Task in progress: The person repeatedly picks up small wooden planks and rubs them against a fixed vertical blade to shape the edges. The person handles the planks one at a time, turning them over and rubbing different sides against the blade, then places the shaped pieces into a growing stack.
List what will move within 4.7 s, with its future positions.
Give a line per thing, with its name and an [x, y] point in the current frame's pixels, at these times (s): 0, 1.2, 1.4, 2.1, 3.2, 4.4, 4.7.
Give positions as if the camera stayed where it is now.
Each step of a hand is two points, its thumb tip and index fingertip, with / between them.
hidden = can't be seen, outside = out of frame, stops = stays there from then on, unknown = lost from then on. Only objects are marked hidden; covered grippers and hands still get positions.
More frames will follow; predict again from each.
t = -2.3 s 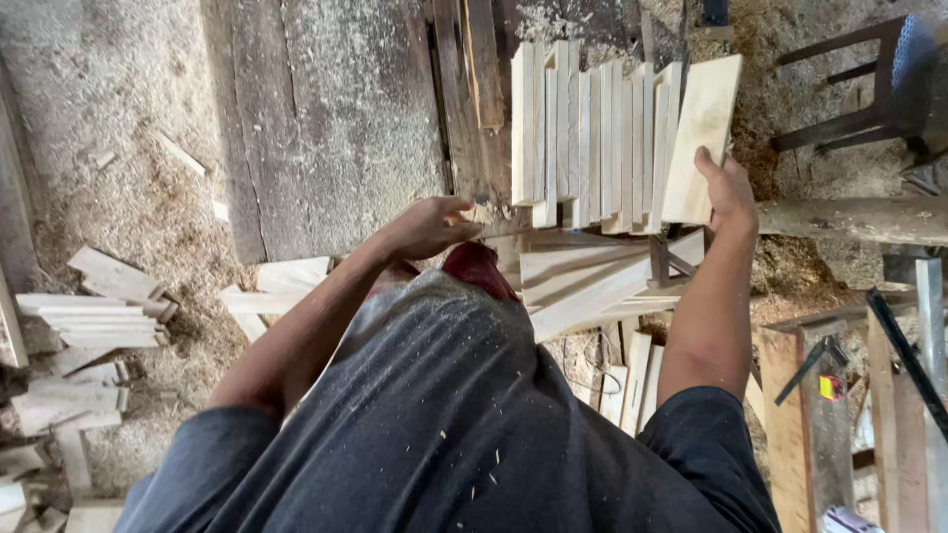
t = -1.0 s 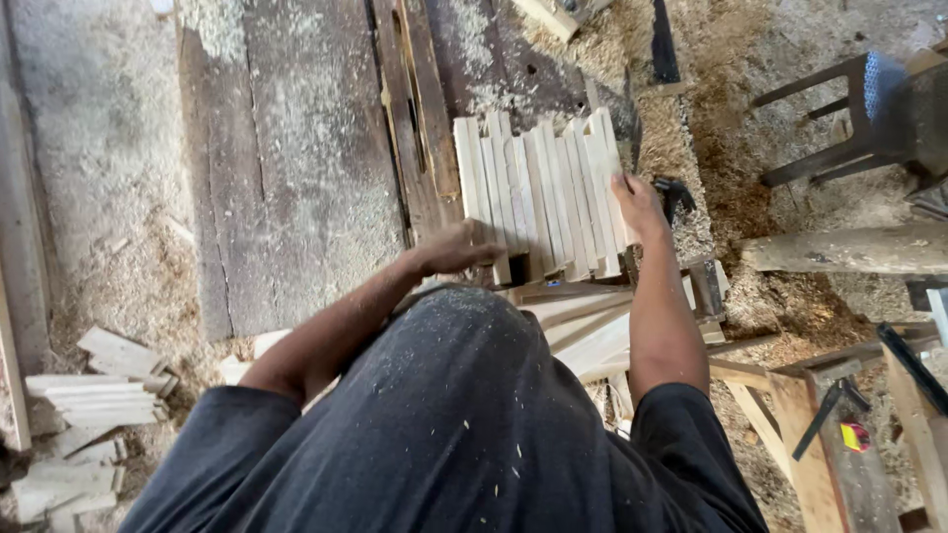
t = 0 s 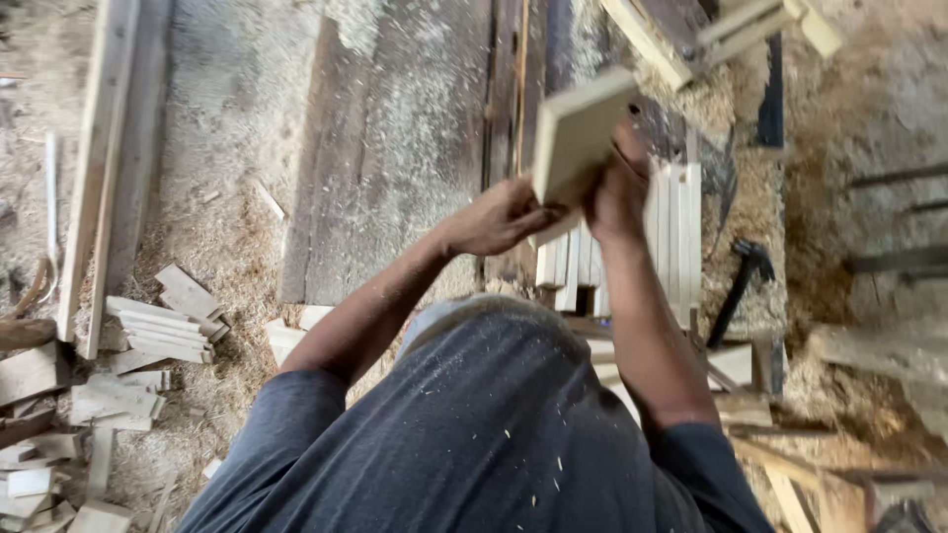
small pale wooden plank: [578, 145] [491, 91] [492, 91] [499, 72] [496, 99] [495, 64] [351, 62]
left hand: [553, 214]/[562, 192] [494, 153]/[485, 82] [494, 148]/[486, 97] [491, 139]/[484, 86] [496, 155]/[487, 94] [491, 101]/[484, 44] [392, 103]/[367, 73]
right hand: [601, 140]/[591, 123] [483, 114]/[491, 48] [483, 109]/[491, 44] [488, 94]/[496, 28] [479, 112]/[493, 59] [481, 88]/[504, 18] [509, 149]/[533, 127]

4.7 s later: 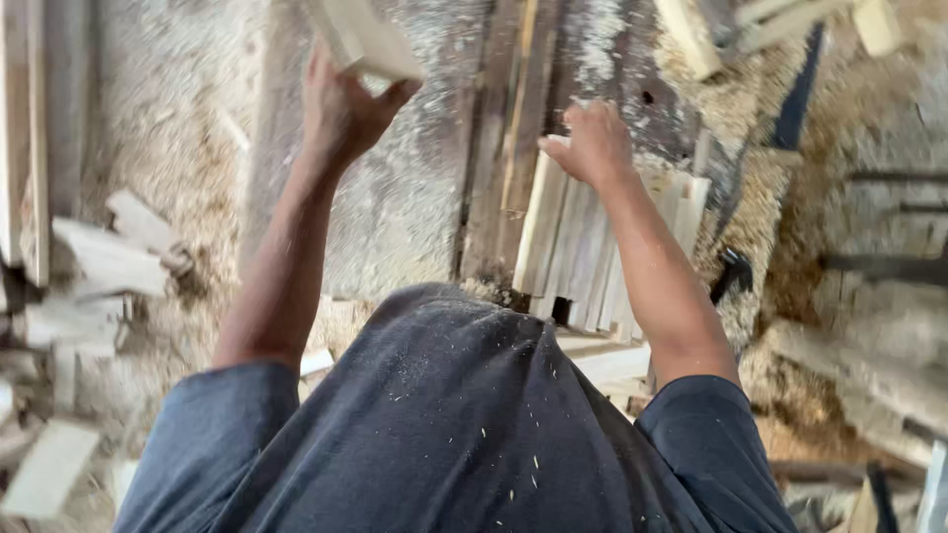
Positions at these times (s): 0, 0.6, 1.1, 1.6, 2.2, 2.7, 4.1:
small pale wooden plank: [541, 219] [533, 271] [521, 228] [799, 190] [670, 2] outside [688, 60]
left hand: [409, 92]/[380, 55] [188, 354]/[138, 376] [579, 267]/[565, 257] [553, 191]/[563, 144] [553, 143]/[558, 78] [551, 139]/[555, 64] [556, 160]/[551, 90]
right hand: [540, 146]/[570, 120] [630, 169]/[662, 159] [562, 153]/[579, 152] [590, 109]/[620, 47] [569, 116]/[583, 40] [566, 95]/[583, 12] [553, 127]/[580, 61]

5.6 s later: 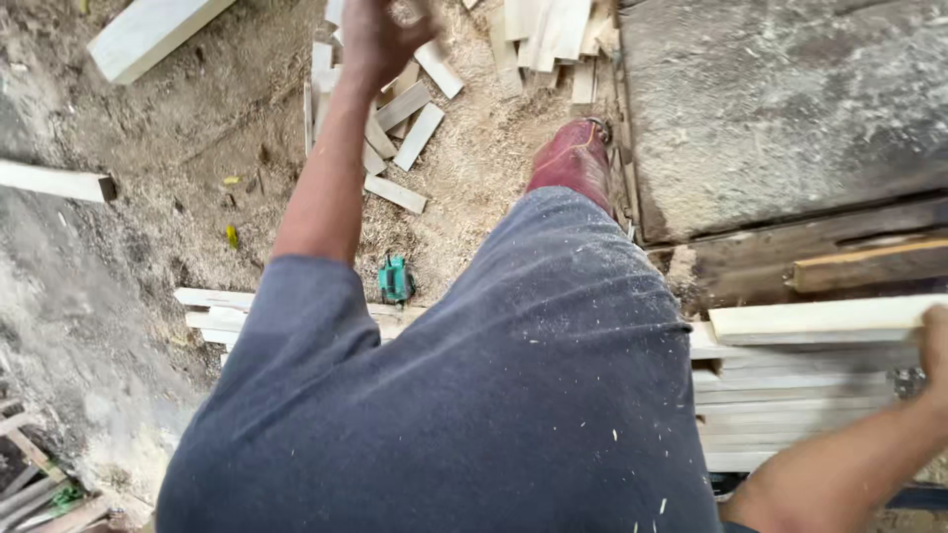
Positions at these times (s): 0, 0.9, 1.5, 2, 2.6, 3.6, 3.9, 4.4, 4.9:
small pale wooden plank: [822, 321] outside outside outside outside outside outside outside hidden
small pale wooden plank: [815, 360] [815, 360] [815, 360] [815, 360] [815, 360] [815, 360] [815, 360] [815, 360] [736, 357]
left hand: [419, 21]/outside [835, 277]/[931, 232] [826, 244]/[917, 207] [851, 241]/outside outside [843, 263]/outside [851, 256]/outside outside unknown
right hand: [918, 308]/[928, 306] outside [936, 246]/outside outside outside [923, 248]/outside [943, 250]/outside [923, 283]/outside [804, 353]/[838, 361]

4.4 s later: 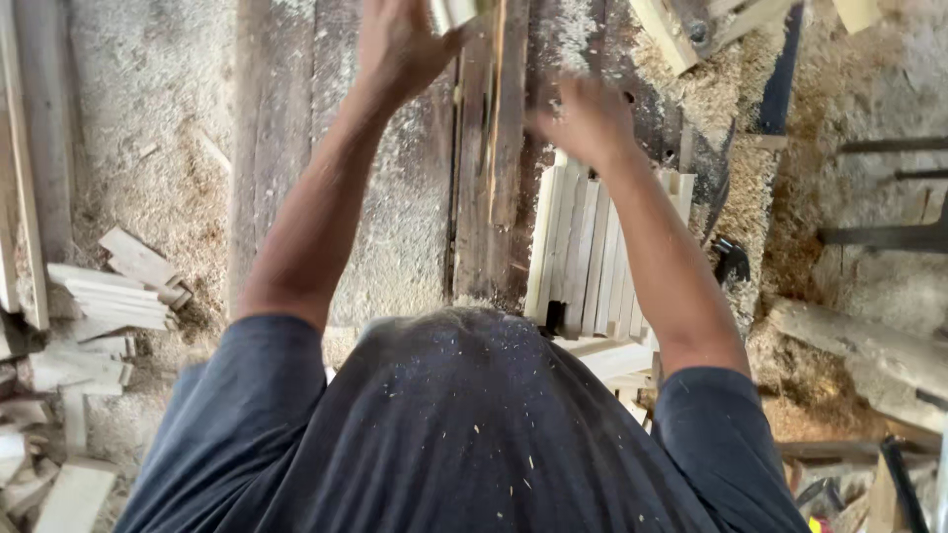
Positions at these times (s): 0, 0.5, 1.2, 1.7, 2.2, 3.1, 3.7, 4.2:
small pale wooden plank: [542, 244] [561, 252] [424, 227] [483, 78] [485, 62] [487, 133] [492, 125] [500, 90]
right hand: [525, 123]/[561, 68] [599, 194]/[618, 174] [489, 121]/[502, 108] [475, 113]/[495, 36] [478, 104]/[495, 24] [493, 230]/[495, 124] [470, 152]/[488, 83] [482, 128]/[504, 48]

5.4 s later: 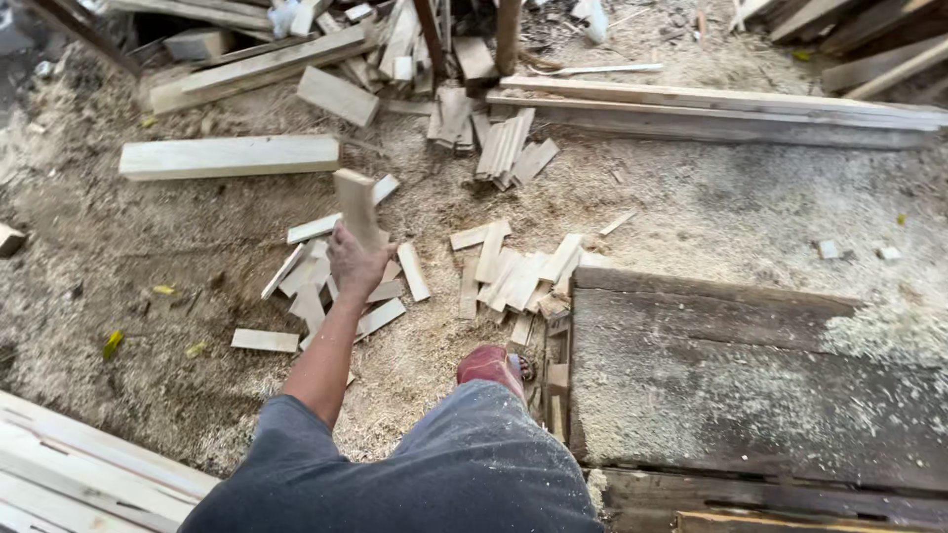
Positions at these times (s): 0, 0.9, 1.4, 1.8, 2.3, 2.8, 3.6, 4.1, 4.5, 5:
left hand: [410, 252]/[368, 223] outside [693, 468]/[697, 473] [760, 446]/[790, 459] [747, 428]/[804, 404] [737, 420]/[792, 397] outside/[917, 445] [796, 457]/[860, 446] [742, 433]/[808, 414] [750, 437]/[811, 409]
right hand: [709, 454]/[741, 485] [665, 512]/[692, 523] outside/[849, 501] [885, 517]/[892, 445] [788, 417]/[864, 415] [804, 425]/[880, 425] [849, 492]/outside [842, 460]/[909, 454] [785, 431]/[852, 437] [795, 430]/[871, 438]

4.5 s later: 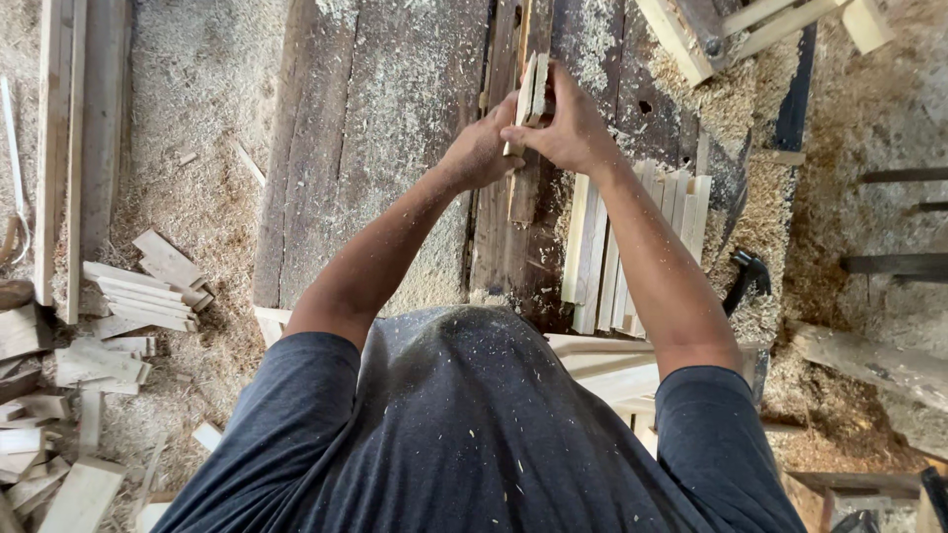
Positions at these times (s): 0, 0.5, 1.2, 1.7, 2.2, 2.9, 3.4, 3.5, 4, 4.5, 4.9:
small pale wooden plank: [527, 101] [530, 96] [422, 30] [182, 359] hidden hidden hidden hidden hidden hidden hidden
small pale wooden plank: [576, 238] [576, 238] [576, 238] [598, 258] [388, 212] outside outside outside outside outside [569, 22]
left hand: [521, 165]/[518, 96] [528, 158]/[516, 89] [449, 76]/[408, 17] [210, 349]/[172, 361] [506, 245]/[460, 175] [533, 135]/[528, 74] [535, 134]/[529, 72] [533, 130]/[530, 66] outside [536, 147]/[544, 64] [538, 153]/[530, 81]
right hand: [504, 141]/[531, 76] [508, 131]/[533, 60] [562, 178]/[602, 149] [662, 187]/[671, 181] [582, 72]/[596, 60] [526, 88]/[554, 7] [523, 89]/[552, 1] [524, 85]/outside [515, 45]/outside [528, 93]/[546, 17] [514, 119]/[535, 49]

